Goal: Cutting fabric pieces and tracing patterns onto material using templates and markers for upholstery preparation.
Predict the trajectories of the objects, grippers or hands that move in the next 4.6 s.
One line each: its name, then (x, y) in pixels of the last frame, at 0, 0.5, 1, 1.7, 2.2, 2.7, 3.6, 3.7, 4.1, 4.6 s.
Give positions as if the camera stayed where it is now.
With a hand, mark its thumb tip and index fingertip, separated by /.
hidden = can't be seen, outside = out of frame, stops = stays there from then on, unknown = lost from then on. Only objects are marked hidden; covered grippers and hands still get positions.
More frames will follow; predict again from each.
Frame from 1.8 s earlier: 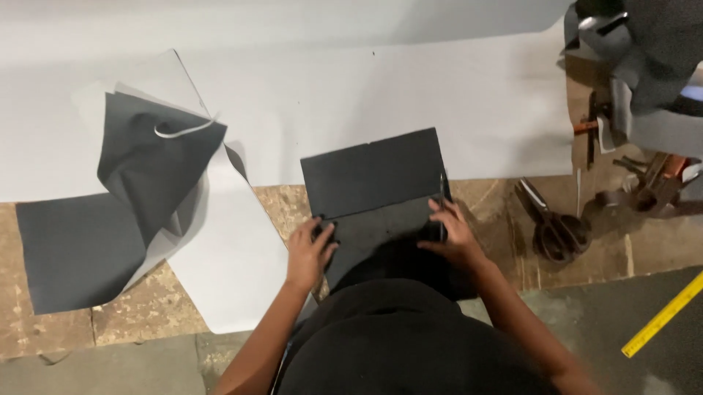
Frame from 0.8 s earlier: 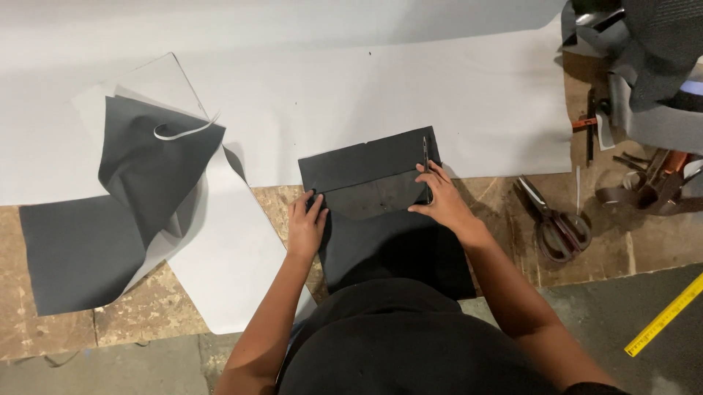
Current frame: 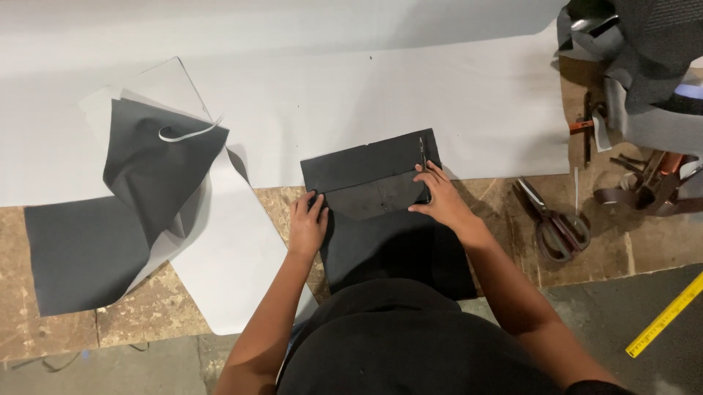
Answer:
dark checkered trapezoid template: (377, 196) (377, 196) (379, 198) (377, 195) (377, 195) (377, 195) (377, 195) (377, 195) (376, 196) (379, 222)
black and silver pen: (424, 167) (424, 166) (426, 164) (336, 205) (378, 225) (407, 214) (437, 200) (424, 222) (425, 158) (455, 210)
left hand: (326, 207)/(322, 195) (344, 202)/(351, 196) (337, 201)/(357, 191) (345, 190)/(353, 188) (365, 185)/(361, 183) (363, 190)/(373, 178) (366, 186)/(373, 180) (362, 193)/(371, 178) (337, 220)/(332, 193) (330, 257)/(326, 237)
right hand: (407, 209)/(414, 181) (407, 210)/(413, 180) (408, 212)/(415, 177) (320, 215)/(321, 209) (371, 227)/(369, 226) (401, 217)/(397, 211) (428, 200)/(425, 198) (418, 217)/(414, 213) (412, 200)/(417, 174) (422, 245)/(438, 227)

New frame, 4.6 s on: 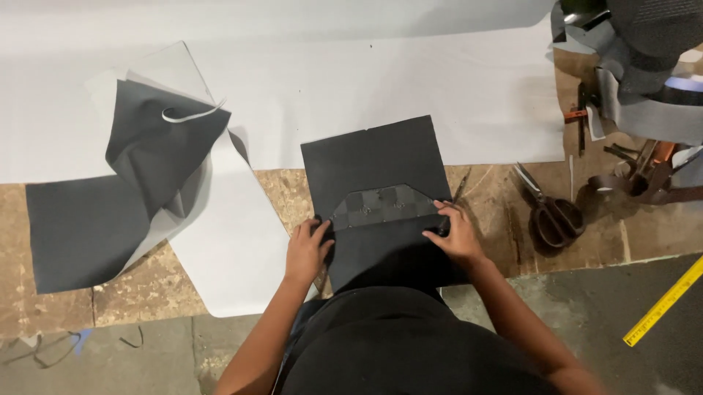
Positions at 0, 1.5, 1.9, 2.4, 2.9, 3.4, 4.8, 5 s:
dark checkered trapezoid template: (381, 207) (378, 185) (378, 185) (378, 186) (380, 185) (381, 185) (375, 186) (375, 186)
black and silver pen: (457, 195) (447, 165) (448, 166) (449, 167) (448, 168) (446, 167) (430, 161) (343, 180)
left hand: (332, 242)/(329, 221) (327, 215)/(328, 205) (328, 215)/(329, 205) (329, 214)/(329, 204) (333, 217)/(334, 203) (372, 204)/(382, 189) (397, 207)/(390, 186) (396, 206)/(390, 190)
right hand: (424, 231)/(440, 212) (426, 187)/(433, 176) (428, 189)/(435, 177) (429, 187)/(435, 175) (428, 189)/(436, 177) (430, 191)/(434, 177) (417, 158)/(417, 159) (342, 171)/(345, 174)

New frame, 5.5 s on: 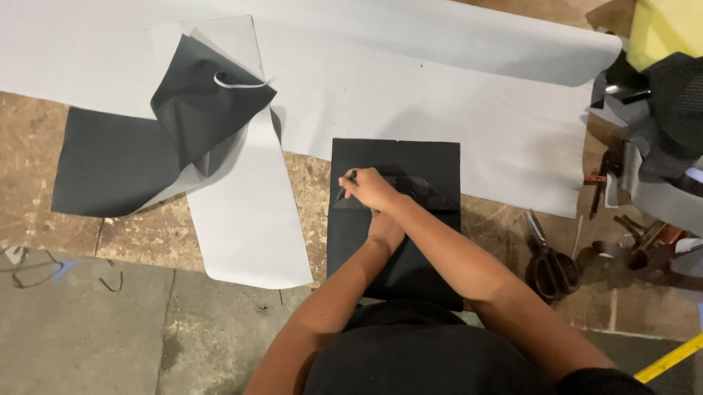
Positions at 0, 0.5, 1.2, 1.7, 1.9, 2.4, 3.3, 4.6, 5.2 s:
black rectangular fabric sheet: (395, 219) (395, 219) (379, 193) (364, 188) stops
dark checkered trapezoid template: (398, 192) (397, 193) (393, 248) (368, 236) (360, 201) (353, 174) (361, 170) stops
black and silver pen: (345, 187) (423, 159) (414, 238) (409, 206) (398, 174) (389, 149) (419, 140) stops
left hand: (403, 216)/(404, 203) (372, 170)/(377, 160) (334, 90)/(334, 89) (324, 221)/(318, 205) (320, 211)/(312, 191) (310, 179)/(301, 163) (313, 178)/(303, 164) (314, 178)/(302, 162) (320, 169)/(319, 157)
right hand: (341, 183)/(342, 188) (406, 186)/(411, 171) (407, 264)/(408, 264) (398, 255)/(401, 230) (389, 218)/(390, 193) (378, 191)/(379, 165) (394, 177)/(405, 152) stops

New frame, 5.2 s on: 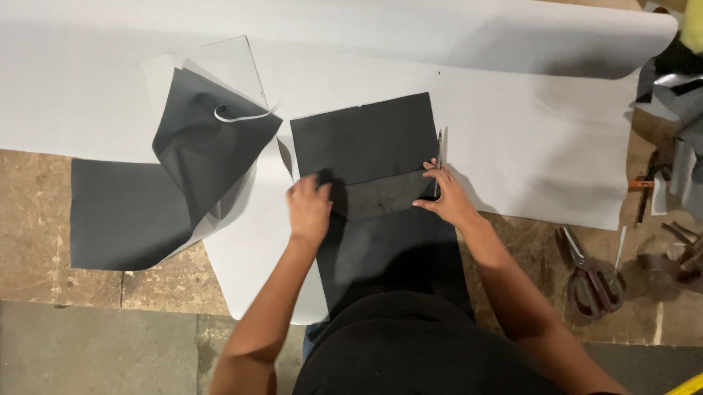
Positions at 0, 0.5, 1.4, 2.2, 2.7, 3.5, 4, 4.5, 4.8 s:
dark checkered trapezoid template: (378, 196) (378, 195) (378, 195) (378, 195) (378, 195) (378, 195) (380, 200) (386, 236) (386, 226)
black and silver pen: (438, 163) (436, 185) (327, 214) (371, 230) (439, 210) (438, 211) (435, 161) (462, 212) (453, 207)
left hand: (332, 200)/(330, 188) (347, 191)/(364, 191) (351, 194)/(369, 190) (347, 194)/(383, 192) (348, 188)/(385, 193) (347, 189)/(384, 193) (328, 226)/(339, 197) (335, 255)/(327, 232) (341, 257)/(338, 241)
right hand: (412, 202)/(423, 176) (428, 201)/(422, 190) (314, 216)/(316, 213) (366, 234)/(363, 230) (434, 208)/(427, 207) (427, 210)/(424, 206) (426, 194)/(426, 173) (440, 235)/(452, 220) (435, 227)/(441, 215)

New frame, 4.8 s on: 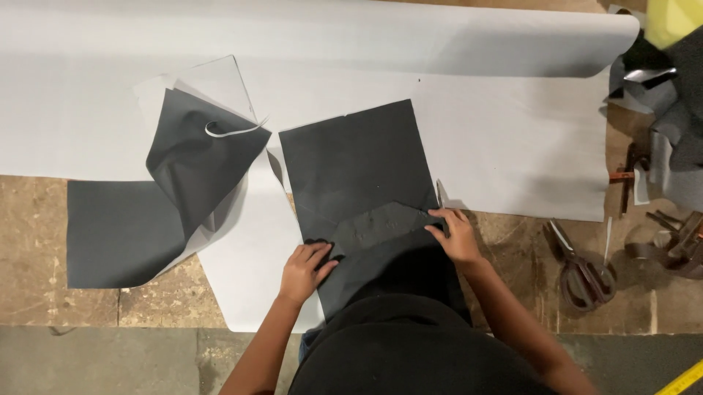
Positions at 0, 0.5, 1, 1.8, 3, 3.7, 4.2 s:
dark checkered trapezoid template: (378, 228) (373, 206) stops
black and silver pen: (443, 206) (441, 189) (440, 190) (439, 189) (442, 190) (414, 178) (432, 187)
left hand: (335, 261)/(332, 245) (326, 236)/(325, 227) (326, 233)/(325, 224) (324, 233)/(323, 225) (354, 229)/(365, 213) (367, 229)/(371, 212) (374, 230)/(378, 209)
right hand: (426, 227)/(431, 214) (424, 207)/(432, 197) (423, 206)/(431, 195) (422, 206)/(430, 195) (435, 185)/(430, 176) (410, 172)/(409, 173) (417, 183)/(418, 183)

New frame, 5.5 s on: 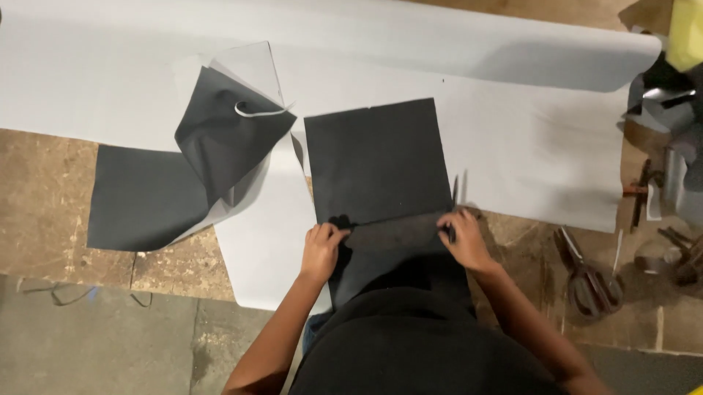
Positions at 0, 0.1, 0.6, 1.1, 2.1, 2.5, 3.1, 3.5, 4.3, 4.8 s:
dark checkered trapezoid template: (393, 233) (391, 249) (389, 234) (388, 229) (389, 226) stops
black and silver pen: (454, 205) (453, 228) (453, 206) (453, 198) (451, 196) (457, 192) (354, 245) (355, 250) (446, 243) (465, 214)
left hand: (337, 241)/(347, 230) (334, 250)/(344, 239) (337, 237)/(337, 226) (337, 233)/(335, 222) (344, 228)/(344, 221) (352, 223)/(364, 223) (352, 221)/(362, 213) (348, 223)/(359, 215) (370, 216)/(373, 211) (375, 219)/(389, 215)
right hand: (439, 233)/(439, 223) (437, 254)/(440, 240) (424, 235)/(436, 219) (424, 226)/(436, 208) (422, 225)/(434, 207) (427, 220)/(439, 200) (350, 245)/(344, 240) (346, 249)/(347, 247) (438, 241)/(430, 237) (462, 207)/(458, 206)

